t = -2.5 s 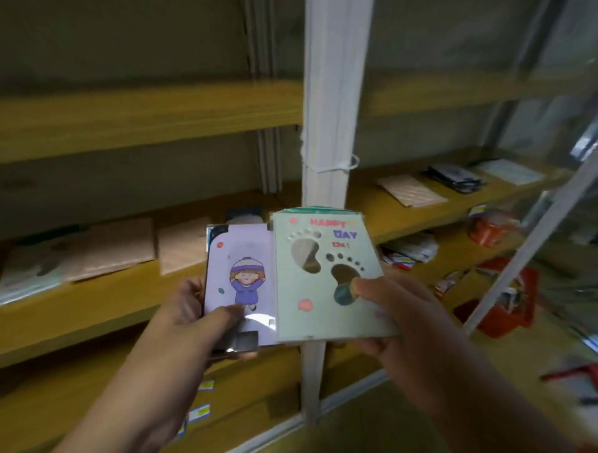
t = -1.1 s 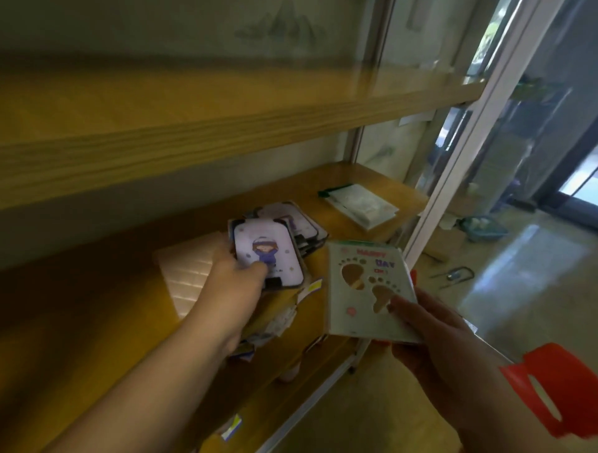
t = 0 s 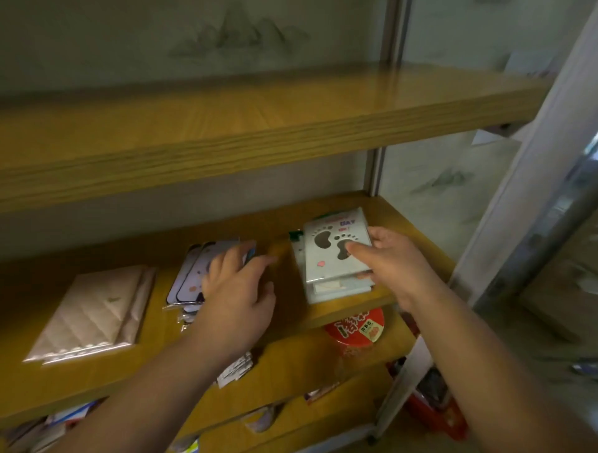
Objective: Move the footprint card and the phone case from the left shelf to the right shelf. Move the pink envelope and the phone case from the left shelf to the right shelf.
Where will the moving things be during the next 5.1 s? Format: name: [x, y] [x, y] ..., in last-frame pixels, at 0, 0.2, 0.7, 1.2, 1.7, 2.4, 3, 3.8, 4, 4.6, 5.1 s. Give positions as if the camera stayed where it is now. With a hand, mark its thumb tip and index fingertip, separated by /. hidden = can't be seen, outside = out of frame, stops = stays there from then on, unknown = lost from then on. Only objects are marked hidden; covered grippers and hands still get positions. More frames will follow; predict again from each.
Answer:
green Happy Day footprint card: [335, 245] [334, 249] [331, 257] stops
left hand: [269, 280]/[275, 252] [293, 283]/[296, 254] [248, 282]/[243, 253] outside unknown
right hand: [344, 246]/[346, 237] [339, 248]/[350, 244] [296, 270]/[302, 240] [58, 366]/[75, 318] outside outside outside outside outside outside outside

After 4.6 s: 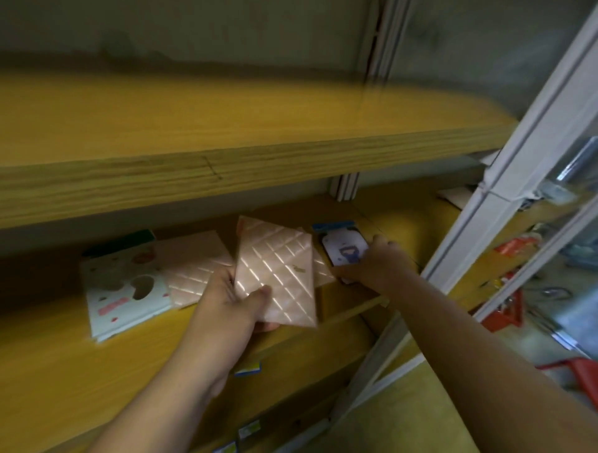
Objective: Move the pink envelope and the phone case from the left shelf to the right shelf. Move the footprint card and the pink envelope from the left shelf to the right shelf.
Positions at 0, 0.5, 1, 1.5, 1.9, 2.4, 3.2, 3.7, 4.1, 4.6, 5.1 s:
pink quilted envelope: [276, 273] [298, 284] [503, 306] [561, 278] [507, 215] [465, 202] [471, 201] [471, 201] [471, 201] [471, 201] hidden
purple cartoon phone case with blue tab: [347, 250] [398, 287] outside outside outside [548, 211] [509, 182] [503, 189] [503, 189] [503, 189] hidden
left hand: [267, 288]/[258, 274] [304, 306]/[295, 291] [582, 350]/[516, 309] [592, 289]/[571, 267] [524, 220]/[507, 201] [483, 204]/[457, 190] [539, 200]/[522, 178] [559, 200]/[537, 180] [540, 211]/[524, 191] [563, 270]/[541, 245] outside/[576, 406]
right hand: [332, 271]/[371, 245] [409, 279]/[407, 273] outside outside outside [578, 207]/[557, 208] [534, 176]/[524, 177] [544, 182]/[532, 172] [555, 194]/[537, 187] [570, 237]/[544, 227] [567, 336]/[538, 317]

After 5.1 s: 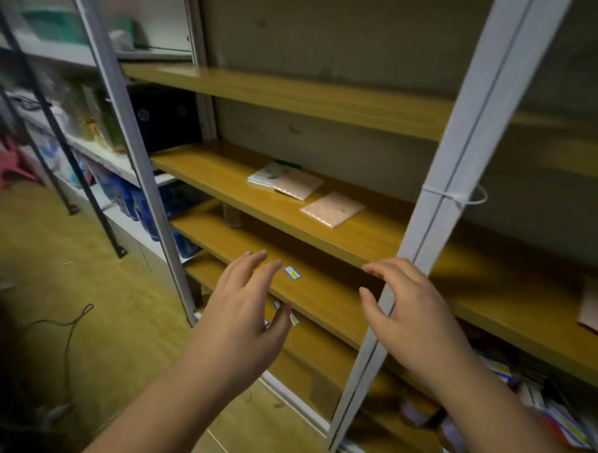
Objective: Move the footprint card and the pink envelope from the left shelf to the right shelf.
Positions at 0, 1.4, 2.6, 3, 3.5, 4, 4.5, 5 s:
footprint card with red bear face: [270, 173] [270, 173] [238, 152] [244, 157] [262, 177] [350, 293] [550, 390] outside
pink quilted envelope: [296, 183] [296, 183] [292, 185] [290, 190] [322, 211] [445, 362] outside outside
left hand: [291, 305]/[283, 256] [263, 168]/[255, 168] [235, 156]/[237, 150] [240, 161]/[244, 155] [257, 185]/[260, 172] [336, 300]/[345, 276] [528, 387]/[536, 364] outside
right hand: [361, 292]/[358, 266] [269, 179]/[275, 171] [270, 183]/[313, 179] [285, 184]/[289, 183] [324, 209]/[325, 202] [473, 395]/[476, 374] outside outside

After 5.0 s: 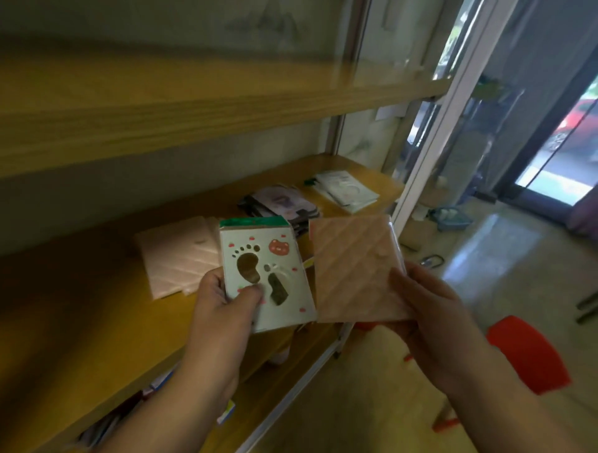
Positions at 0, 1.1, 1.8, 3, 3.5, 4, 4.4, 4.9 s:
footprint card with red bear face: [265, 275] [300, 208] [179, 296] [317, 187] [339, 186] [339, 184] [339, 184] hidden
pink quilted envelope: [360, 268] [369, 198] [228, 220] [185, 257] stops
left hand: [259, 286]/[245, 270] [304, 218]/[290, 204] [189, 311]/[148, 309] [316, 191]/[300, 187] [340, 184]/[321, 182] [330, 206]/[321, 183] [238, 295]/[202, 259] unknown
right hand: [396, 273]/[381, 261] [387, 194]/[376, 189] [246, 208]/[236, 206] [379, 190]/[374, 174] [415, 188]/[406, 175] [365, 191]/[353, 179] [293, 246]/[277, 232] unknown

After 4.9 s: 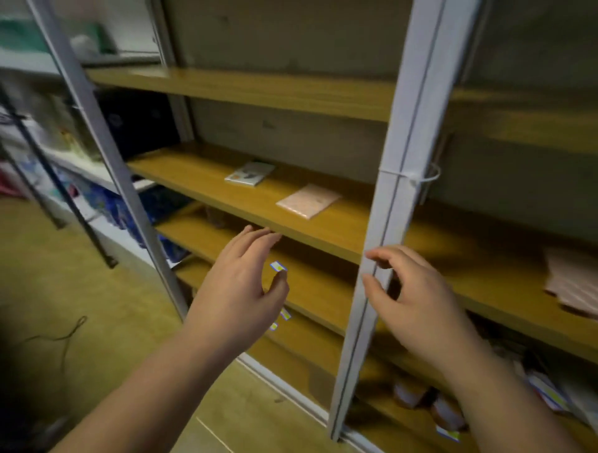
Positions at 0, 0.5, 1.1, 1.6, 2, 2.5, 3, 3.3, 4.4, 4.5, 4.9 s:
footprint card with heart and orange bear: [250, 173] [250, 173] [250, 173] [252, 172] [246, 168] [243, 170] [250, 171] [260, 201] [497, 343] [528, 322] [540, 267]
pink quilted envelope: [309, 201] [309, 201] [309, 201] [309, 201] [310, 203] [312, 208] [296, 215] [294, 226] outside outside outside
left hand: [287, 271]/[279, 229] [229, 226]/[227, 198] [234, 175]/[221, 165] [256, 180]/[253, 161] [244, 166]/[244, 165] [239, 166]/[248, 167] [245, 166]/[252, 166] [253, 195]/[264, 189] [494, 343]/[500, 311] [520, 318]/[525, 288] [535, 267]/[537, 245]
right hand: [364, 274]/[361, 250] [272, 217]/[274, 204] [260, 177]/[266, 170] [260, 177]/[270, 169] [277, 193]/[319, 204] [275, 208]/[329, 205] [279, 196]/[302, 212] [286, 216]/[298, 211] outside outside outside

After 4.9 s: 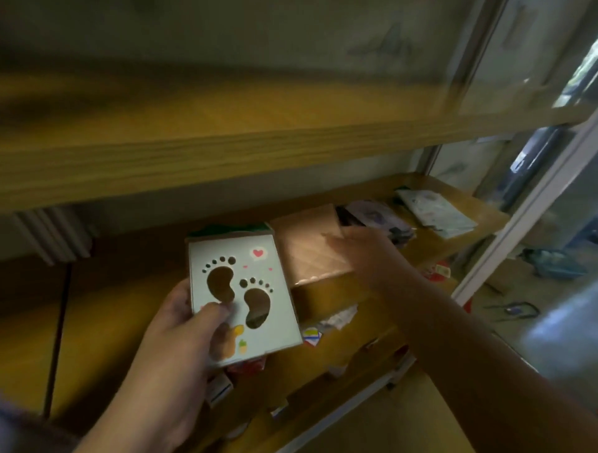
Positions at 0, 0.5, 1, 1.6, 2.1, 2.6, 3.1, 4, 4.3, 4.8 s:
footprint card with heart and orange bear: [242, 295] [286, 252] [432, 197] [441, 207] stops
pink quilted envelope: [312, 245] [303, 241] [303, 241] [303, 241] [303, 241] [303, 241] [303, 240] [291, 230] [289, 243] [272, 255]
stack of pink quilted envelopes: [300, 252] [300, 252] [300, 252] [300, 252] [300, 252] [295, 252] [299, 250] [285, 227] [283, 240] [269, 259]
left hand: [237, 301]/[225, 272] [283, 260]/[271, 242] [429, 202]/[417, 188] [443, 203]/[425, 194] [414, 212]/[394, 199] [281, 249]/[246, 251] [309, 252]/[279, 246] [280, 242]/[257, 215] [282, 261]/[253, 219] [273, 247]/[234, 249]
right hand: [326, 237]/[329, 252] [337, 226]/[340, 211] [479, 217]/[478, 194] [502, 208]/[496, 190] [431, 213]/[421, 189] [323, 246]/[319, 225] [306, 251]/[309, 223] [296, 228]/[297, 209] [291, 255]/[298, 220] [276, 244]/[276, 246]

